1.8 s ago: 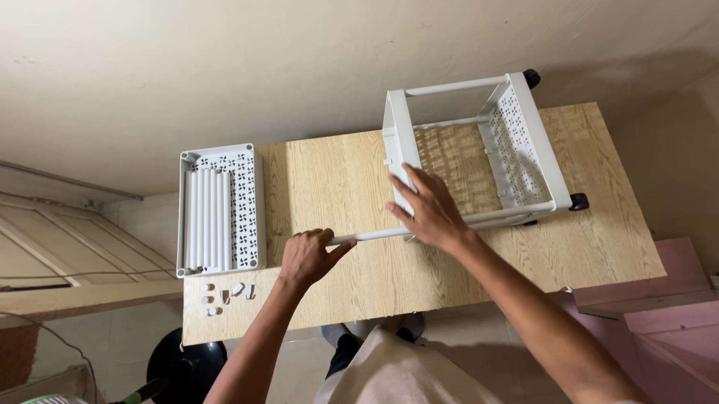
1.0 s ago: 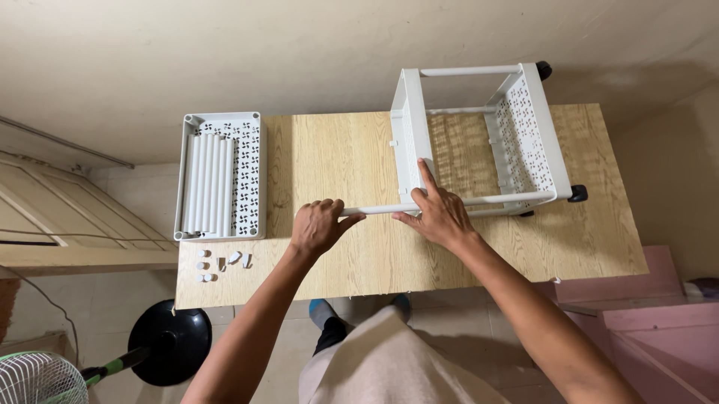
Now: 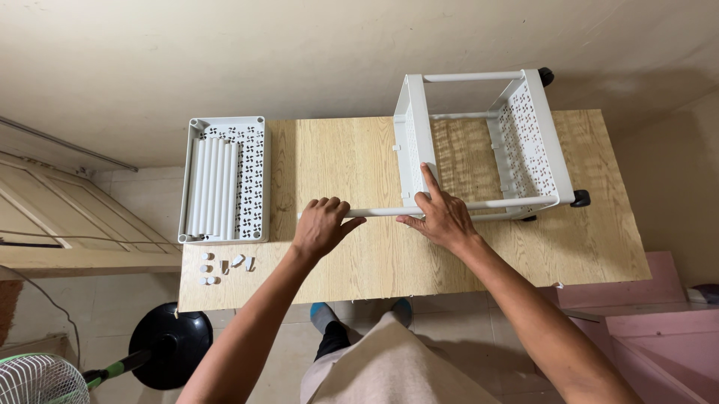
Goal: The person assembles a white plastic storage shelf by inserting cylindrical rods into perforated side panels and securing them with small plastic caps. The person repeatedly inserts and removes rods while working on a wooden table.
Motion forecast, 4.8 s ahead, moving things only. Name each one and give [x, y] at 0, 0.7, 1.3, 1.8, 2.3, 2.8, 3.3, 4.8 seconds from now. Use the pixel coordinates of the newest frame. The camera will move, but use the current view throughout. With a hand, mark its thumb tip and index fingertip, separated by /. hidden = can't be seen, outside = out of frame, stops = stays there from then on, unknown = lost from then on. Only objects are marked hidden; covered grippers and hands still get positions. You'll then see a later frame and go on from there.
white cylindrical rod: [359, 212] [361, 212] [363, 212] [360, 213] [358, 212] [359, 211] [360, 211] [321, 214]
left hand: [364, 222]/[342, 216] [365, 220]/[338, 222] [365, 222]/[340, 222] [364, 222]/[333, 226] [358, 218]/[337, 215] [361, 219]/[337, 219] [357, 218]/[340, 209] [309, 229]/[301, 223]
right hand: [398, 221]/[426, 210] [409, 212]/[425, 170] [415, 206]/[444, 168] [417, 208]/[441, 192] [419, 210]/[440, 190] [418, 208]/[442, 189] [419, 209]/[442, 190] [365, 208]/[367, 196]

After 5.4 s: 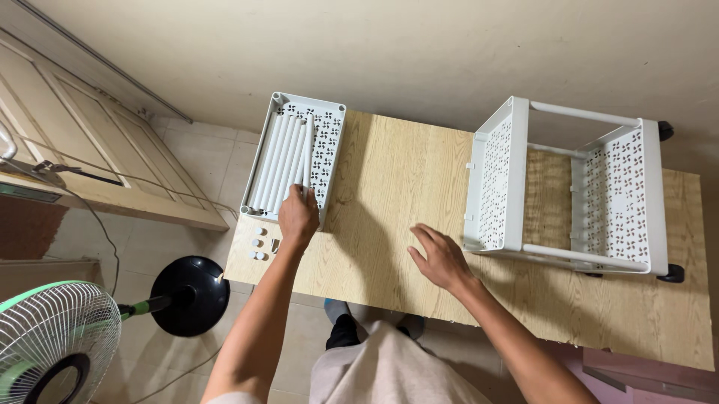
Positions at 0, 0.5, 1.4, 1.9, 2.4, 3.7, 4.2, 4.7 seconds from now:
white plastic wheeled shelf cart: [567, 189] [567, 189] [567, 189] [567, 189] [560, 198] [516, 202] [508, 169] [503, 167]
white cylindrical rod: [308, 157] [311, 164] [321, 167] [328, 172] stops
left hand: [310, 190]/[302, 192] [310, 197]/[300, 194] [315, 205]/[304, 192] [448, 260]/[443, 235] [473, 253]/[466, 254] [426, 216]/[419, 210] [424, 189]/[412, 190] [412, 219]/[403, 202]
right hand: [409, 248]/[413, 229] [420, 261]/[424, 244] [448, 253]/[456, 233] [526, 257]/[538, 238] [534, 250]/[536, 242] [491, 259]/[512, 238] [493, 220]/[513, 217] [524, 253]/[527, 255]

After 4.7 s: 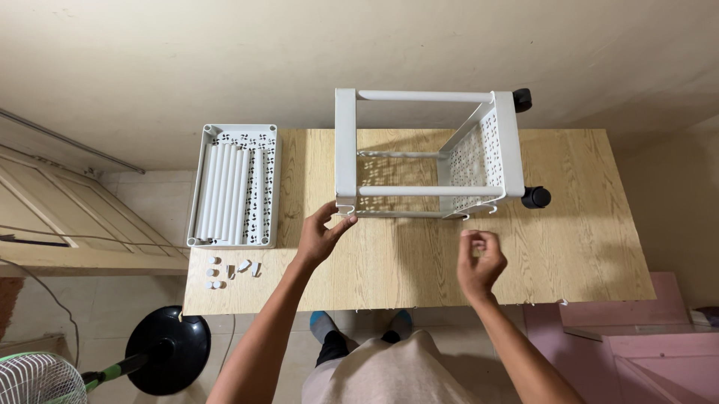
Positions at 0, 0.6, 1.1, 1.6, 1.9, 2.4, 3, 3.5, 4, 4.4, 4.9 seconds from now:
white plastic wheeled shelf cart: [425, 153] [425, 151] [410, 156] [400, 186] [396, 194] [399, 196] [405, 191] stops
small white plastic hook: hidden hidden hidden hidden [328, 228] [328, 228] [336, 212] [335, 214] [333, 213] [328, 213] [324, 218]
left hand: [356, 219]/[347, 204] [345, 212]/[346, 212] [335, 213]/[332, 221] [325, 190]/[326, 200] [325, 182]/[326, 195] [329, 180]/[332, 189] [330, 213]/[336, 214] [327, 212]/[337, 219] [322, 210]/[333, 219] [319, 209]/[329, 215] [321, 211]/[329, 210]
right hand: [467, 228]/[472, 229] [466, 202]/[480, 195] [466, 198]/[476, 189] [465, 174]/[478, 177] [455, 170]/[470, 171] [450, 169]/[465, 171] [357, 243]/[371, 198] [351, 268]/[367, 209] stops

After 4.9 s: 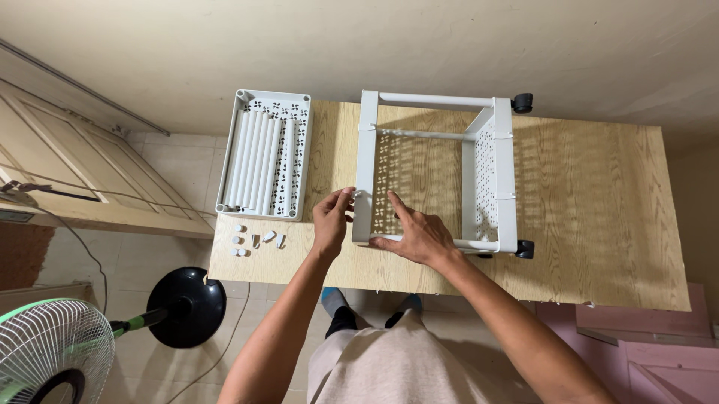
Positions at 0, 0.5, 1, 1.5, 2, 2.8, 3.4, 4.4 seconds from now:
small white plastic hook: [354, 196] [309, 228] [289, 243] [280, 242] [276, 234] stops
left hand: [349, 190]/[356, 190] [315, 223]/[306, 223] [296, 241]/[294, 237] [291, 241]/[288, 232] [326, 216]/[321, 212] [367, 141]/[369, 140] [363, 135]/[367, 136] [355, 135]/[361, 138]
right hand: [375, 246]/[395, 190] [373, 242]/[389, 197] [366, 238]/[380, 193] [349, 235]/[356, 199] [362, 198]/[374, 170] [381, 137]/[380, 129] [378, 134]/[379, 129] [369, 137]/[370, 131]

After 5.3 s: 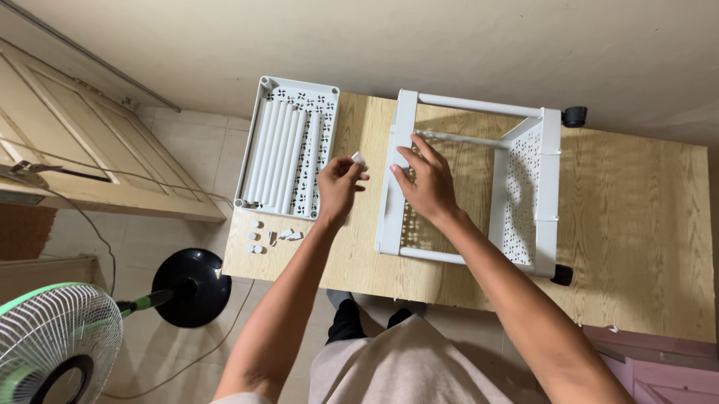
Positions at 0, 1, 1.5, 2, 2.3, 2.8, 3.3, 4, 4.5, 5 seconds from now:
small white plastic hook: [358, 159] [317, 232] [318, 238] stops
left hand: [359, 162]/[360, 161] [315, 236]/[316, 229] [306, 239]/[301, 234] [304, 245]/[295, 243] [291, 241]/[284, 229] [294, 237]/[289, 230] [326, 234]/[317, 222] [393, 220]/[388, 195] [397, 231]/[387, 237] [398, 228]/[395, 233]
right hand: [393, 169]/[400, 150] [376, 222]/[382, 193] [377, 221]/[382, 192] [377, 220]/[383, 191] [377, 220]/[382, 191] [377, 220]/[382, 191] [378, 219]/[383, 190] [425, 226]/[428, 201] [409, 257]/[418, 249] [403, 252]/[409, 248]

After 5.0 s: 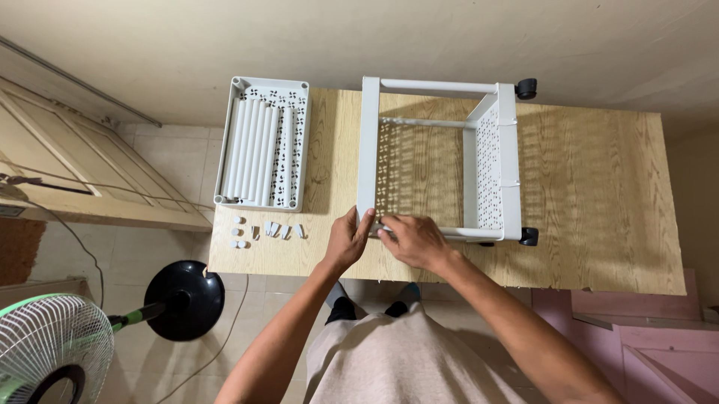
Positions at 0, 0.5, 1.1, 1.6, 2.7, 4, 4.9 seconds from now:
left hand: [371, 209]/[371, 216] [365, 210]/[370, 218] [367, 209]/[370, 220] [366, 210]/[367, 223] [366, 209]/[365, 225] [366, 207]/[363, 223] [373, 235]/[370, 231]
right hand: [381, 234]/[386, 230] [377, 237]/[382, 230] [376, 237]/[381, 231] [376, 237]/[385, 237] [375, 237]/[384, 233] [374, 237]/[389, 231] [436, 231]/[436, 219]

